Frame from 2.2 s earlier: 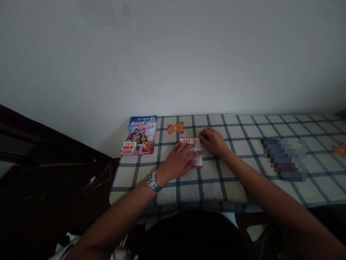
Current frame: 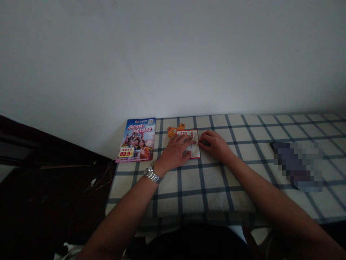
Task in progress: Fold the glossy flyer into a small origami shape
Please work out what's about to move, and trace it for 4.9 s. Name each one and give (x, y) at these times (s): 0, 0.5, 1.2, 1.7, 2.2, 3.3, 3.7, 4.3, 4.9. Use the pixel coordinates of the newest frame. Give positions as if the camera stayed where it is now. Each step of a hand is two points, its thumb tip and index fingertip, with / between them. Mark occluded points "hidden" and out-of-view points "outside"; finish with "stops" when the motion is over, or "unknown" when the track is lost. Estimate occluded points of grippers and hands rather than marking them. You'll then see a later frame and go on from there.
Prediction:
red and white folded glossy flyer: (188, 144) (188, 145) (188, 145) (188, 145) (189, 145) (191, 149) (192, 149) (193, 151) (193, 152)
left hand: (190, 152)/(196, 143) (190, 152)/(195, 143) (190, 152)/(196, 143) (190, 153)/(195, 143) (182, 146)/(194, 142) (193, 157)/(197, 149) (194, 157)/(202, 151) (195, 158)/(204, 153) (196, 159)/(204, 154)
right hand: (200, 144)/(199, 143) (201, 147)/(200, 147) (201, 151)/(201, 149) (202, 159)/(200, 151) (201, 153)/(197, 147) (202, 145)/(200, 144) (202, 144)/(202, 144) (203, 138)/(203, 140) (204, 136)/(204, 138)

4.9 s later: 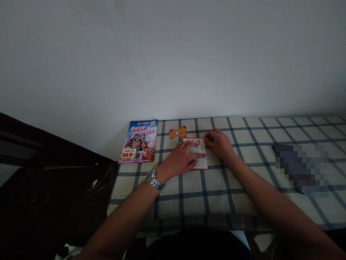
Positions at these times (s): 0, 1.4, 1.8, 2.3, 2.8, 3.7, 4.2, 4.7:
red and white folded glossy flyer: (195, 154) (191, 149) (191, 149) (191, 149) (190, 147) stops
left hand: (197, 161)/(205, 156) (193, 157)/(199, 149) (193, 157)/(196, 150) (198, 167)/(197, 156) (196, 161)/(197, 155) (197, 163)/(197, 156) (196, 156)/(196, 156) (193, 157)/(196, 152)
right hand: (206, 138)/(206, 140) (204, 145)/(202, 142) (202, 149)/(200, 147) (202, 149)/(201, 147) (203, 150)/(201, 148) (204, 154)/(203, 155) (204, 156)/(203, 154) (203, 152)/(203, 153)

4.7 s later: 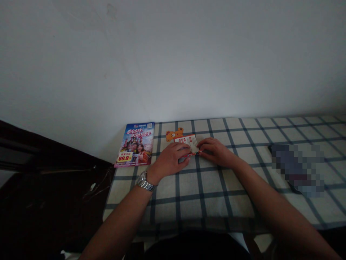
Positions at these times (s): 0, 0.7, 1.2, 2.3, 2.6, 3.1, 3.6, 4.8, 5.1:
left hand: (190, 159)/(193, 154) (187, 153)/(190, 147) (187, 150)/(188, 143) stops
right hand: (200, 154)/(200, 155) (200, 151)/(201, 153) (198, 149)/(198, 148) (199, 148)/(197, 147) (198, 148)/(197, 147) (198, 148)/(196, 141) stops

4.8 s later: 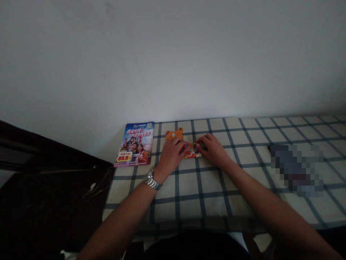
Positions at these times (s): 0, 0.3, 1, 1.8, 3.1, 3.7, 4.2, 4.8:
left hand: (187, 149)/(189, 144) (187, 149)/(189, 145) (187, 149)/(189, 144) (187, 150)/(189, 145) (188, 151)/(193, 148) (189, 155)/(193, 149) stops

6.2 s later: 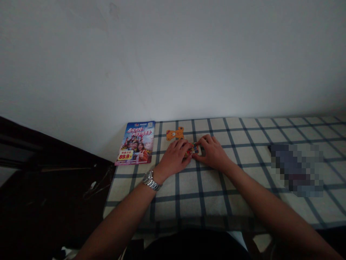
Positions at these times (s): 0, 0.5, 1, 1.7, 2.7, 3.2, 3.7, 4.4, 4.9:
left hand: (190, 156)/(193, 148) (190, 156)/(193, 148) (191, 155)/(193, 147) (189, 155)/(192, 148) (186, 156)/(193, 149) (183, 156)/(194, 149) stops

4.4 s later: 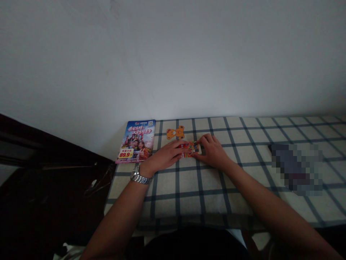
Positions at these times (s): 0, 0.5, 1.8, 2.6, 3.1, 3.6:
left hand: (183, 156)/(195, 152) (182, 156)/(194, 152) (189, 155)/(192, 149) stops
right hand: (194, 153)/(197, 143) (193, 154)/(197, 144) (198, 146)/(196, 141) stops

